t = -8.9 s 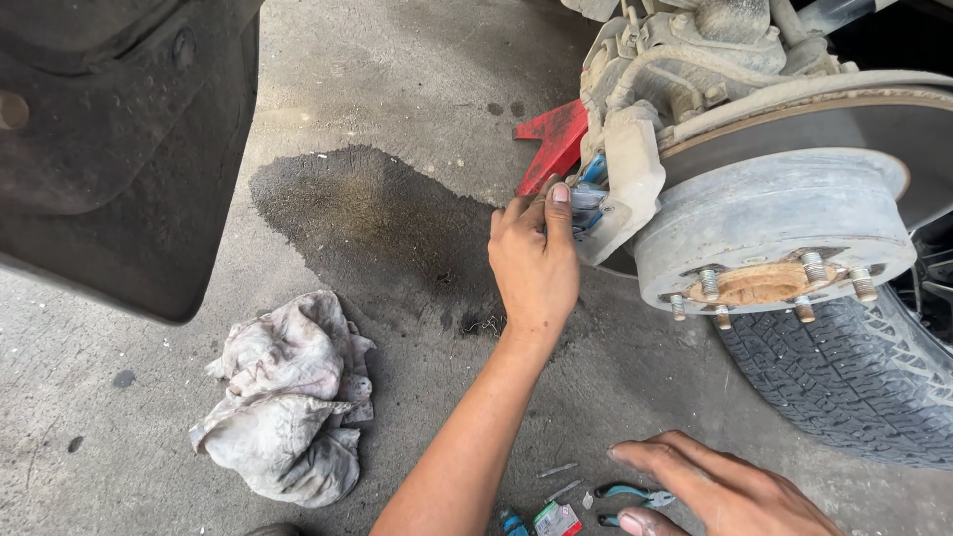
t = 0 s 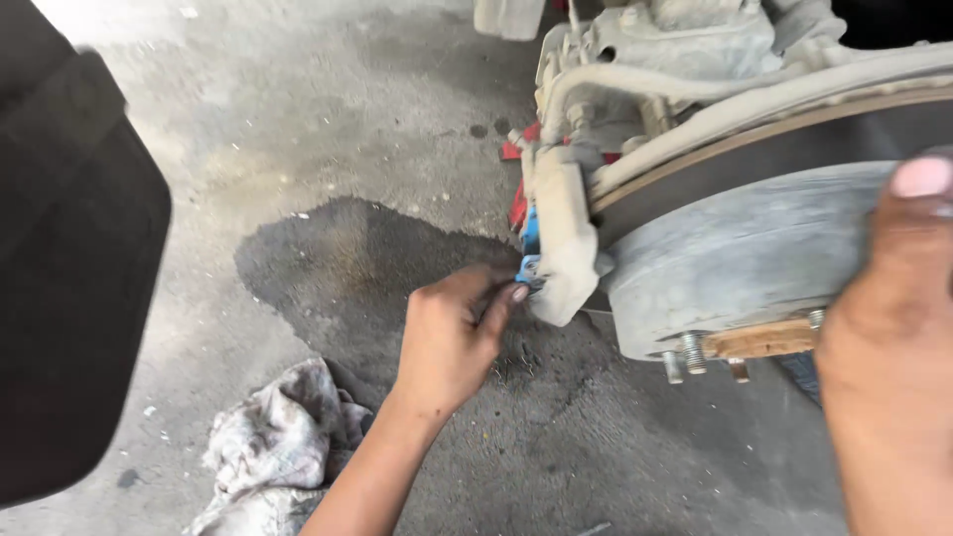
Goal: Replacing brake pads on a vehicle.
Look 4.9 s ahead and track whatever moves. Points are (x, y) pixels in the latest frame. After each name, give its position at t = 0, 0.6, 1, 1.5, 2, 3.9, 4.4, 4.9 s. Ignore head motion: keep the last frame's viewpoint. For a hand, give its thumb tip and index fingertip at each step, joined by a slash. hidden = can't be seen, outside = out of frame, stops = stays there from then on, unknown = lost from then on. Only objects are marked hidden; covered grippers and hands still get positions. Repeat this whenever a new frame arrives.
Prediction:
stained white rag: (280, 454) (280, 454) (280, 454) (280, 454) (286, 440) outside (109, 529) (160, 525)
teal-handled pliers: hidden hidden hidden outside outside (437, 395) outside hidden
left hand: (517, 291)/(511, 280) (531, 292)/(521, 288) (526, 293)/(516, 293) (514, 305)/(505, 285) (383, 378)/(344, 338) unknown
right hand: (923, 246)/(880, 234) (887, 199)/(905, 196) (889, 201)/(901, 196) (928, 218)/(939, 219) outside (426, 458)/(445, 407) outside/(653, 522) (687, 509)/(719, 497)

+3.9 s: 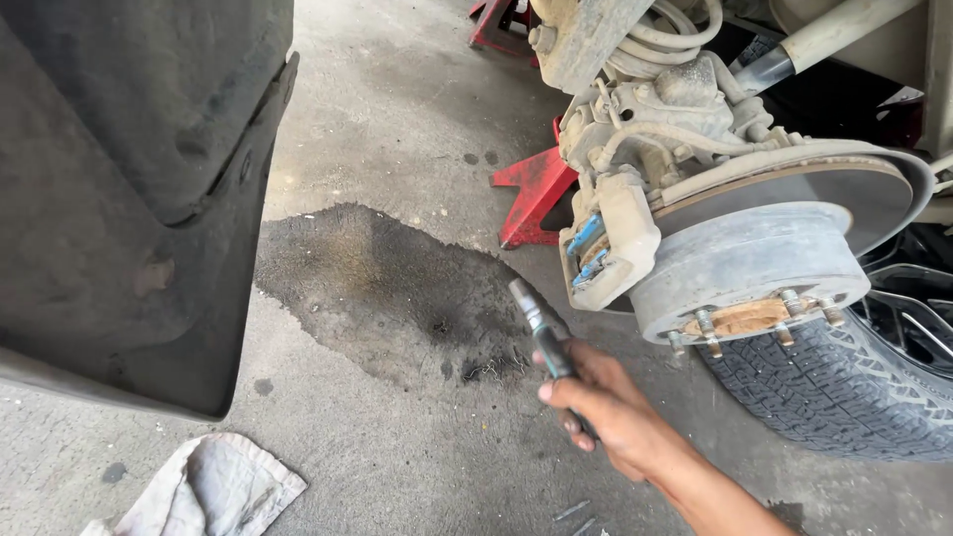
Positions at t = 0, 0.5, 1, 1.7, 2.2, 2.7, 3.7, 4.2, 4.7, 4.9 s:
stained white rag: (209, 494) (191, 496) (188, 518) stops
teal-handled pliers: (548, 345) (617, 507) hidden hidden hidden hidden (688, 524) stops
blue brake pad: (590, 270) (590, 270) (584, 269) (594, 250) (593, 253) (588, 257) (594, 258) stops
right hand: (550, 387)/(542, 360) (637, 531)/(644, 491) (664, 484)/(687, 473) (589, 436)/(592, 413) (566, 455)/(565, 433) (556, 462)/(552, 440) (629, 438)/(632, 420) outside/(617, 516) outside (633, 495)/(634, 474)

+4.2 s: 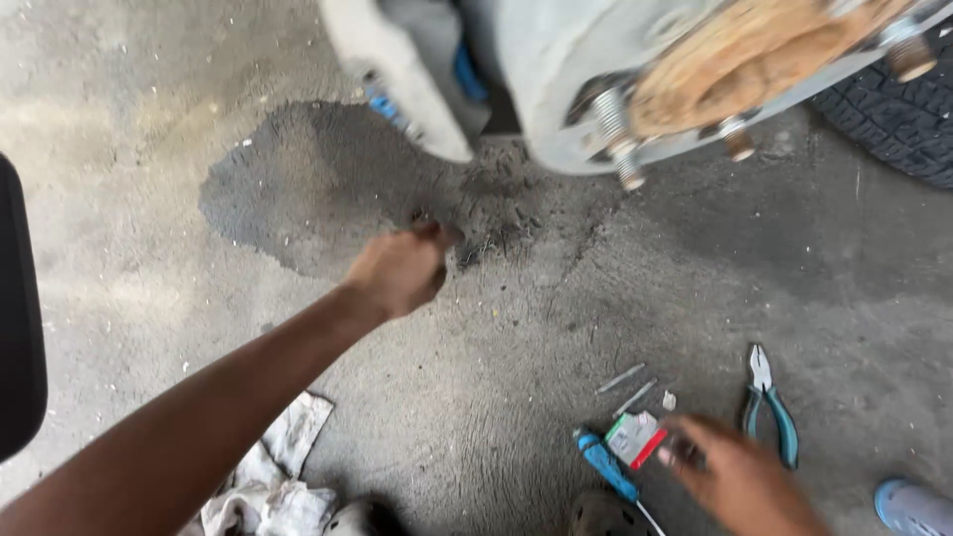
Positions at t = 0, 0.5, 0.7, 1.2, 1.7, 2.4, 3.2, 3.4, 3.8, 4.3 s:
thin wire spring clip: hidden hidden (561, 278) (507, 353) (368, 332) (342, 308) (341, 320) (344, 329) (355, 360) (368, 194)
left hand: (428, 262)/(454, 240) (509, 277)/(523, 257) (570, 288)/(556, 268) (478, 352)/(496, 316) (352, 338)/(369, 318) (304, 394)/(261, 284) (301, 339)/(341, 287) (335, 366)/(358, 337) (367, 397)/(352, 291) (390, 226)/(323, 125)
right hand: (663, 458)/(665, 417) (677, 486)/(680, 472) (667, 402)/(674, 372) (521, 382)/(529, 313) (386, 361)/(381, 315) (374, 358)/(334, 286) (367, 321)/(350, 291) (373, 343)/(345, 320) (369, 365)/(337, 336) (389, 265)/(366, 215)

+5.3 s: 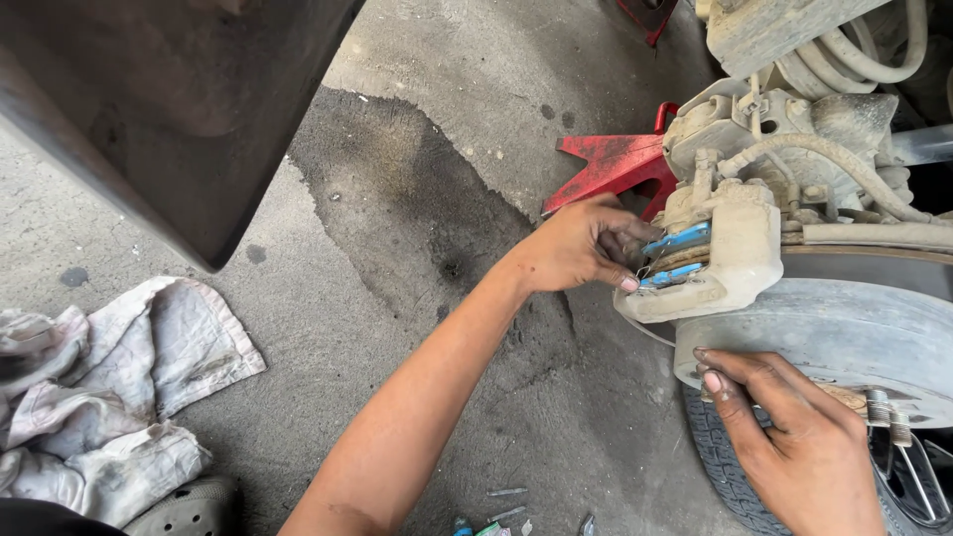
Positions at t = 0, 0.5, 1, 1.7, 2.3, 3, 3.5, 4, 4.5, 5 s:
metal brake pad pin: (506, 514) (506, 514) (506, 514) (506, 514) (506, 514) (506, 514) (506, 514) (495, 507) (494, 519) (513, 470)
red, white and green grease packet: (493, 530) (493, 530) (493, 530) (493, 530) (493, 530) (493, 530) (493, 530) (493, 530) (505, 533) (518, 535)
left hand: (633, 292)/(657, 238) (627, 294)/(655, 236) (635, 278)/(645, 255) (636, 285)/(635, 239) (654, 249)/(661, 231) (653, 246)/(651, 219) (478, 271)/(474, 243) outside (505, 529)/(492, 489) (516, 497)/(501, 491)
right hand: (709, 381)/(711, 355) (702, 377)/(707, 349) (689, 367)/(697, 339) (679, 371)/(688, 342) (673, 352)/(685, 331) (660, 339)/(670, 330) (555, 523)/(559, 515) (515, 500)/(517, 512) (519, 522)/(517, 526) outside

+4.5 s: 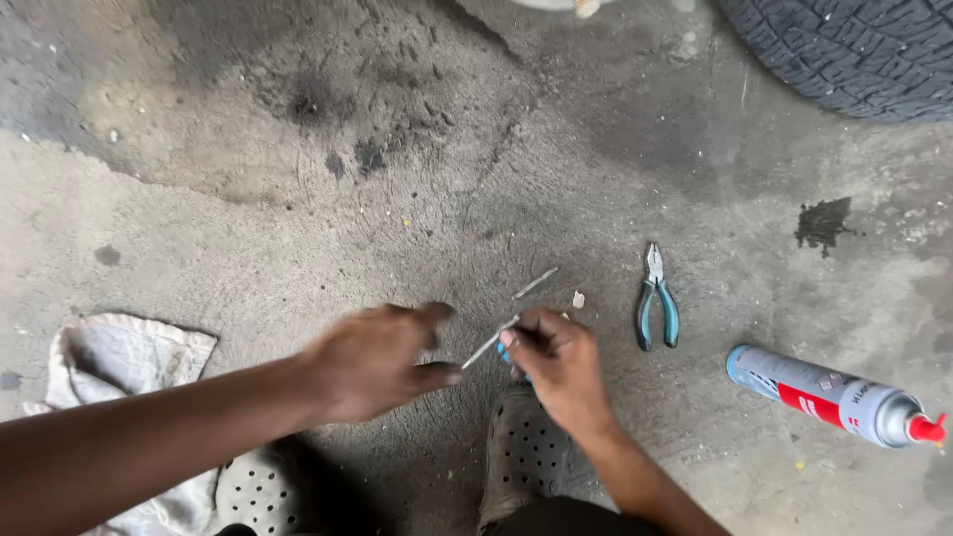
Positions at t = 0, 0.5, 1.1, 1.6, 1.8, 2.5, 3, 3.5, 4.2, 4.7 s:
metal brake pad pin: (488, 344) (510, 275) (561, 283) (569, 283) (566, 279) (543, 273) (547, 268) (545, 270) (529, 278) (528, 277)
red, white and green grease packet: (549, 327) (557, 322) (574, 312) (595, 303) (594, 301) (609, 285) stops
left hand: (454, 376)/(448, 333) (515, 304)/(501, 305) (551, 304)/(545, 296) (558, 305)/(555, 296) (554, 302)/(549, 294) (542, 304)/(535, 296) (555, 295)/(541, 266) (547, 295)/(541, 273) (547, 298)/(539, 296) (529, 291)/(532, 292)
right hand: (508, 337)/(510, 340) (555, 338)/(590, 311) (568, 322)/(569, 324) (572, 312)/(577, 315) (573, 314)/(575, 294) (566, 288)/(578, 254) (555, 285)/(583, 241) (559, 293)/(558, 260) (566, 288)/(550, 271) (560, 287)/(551, 275)

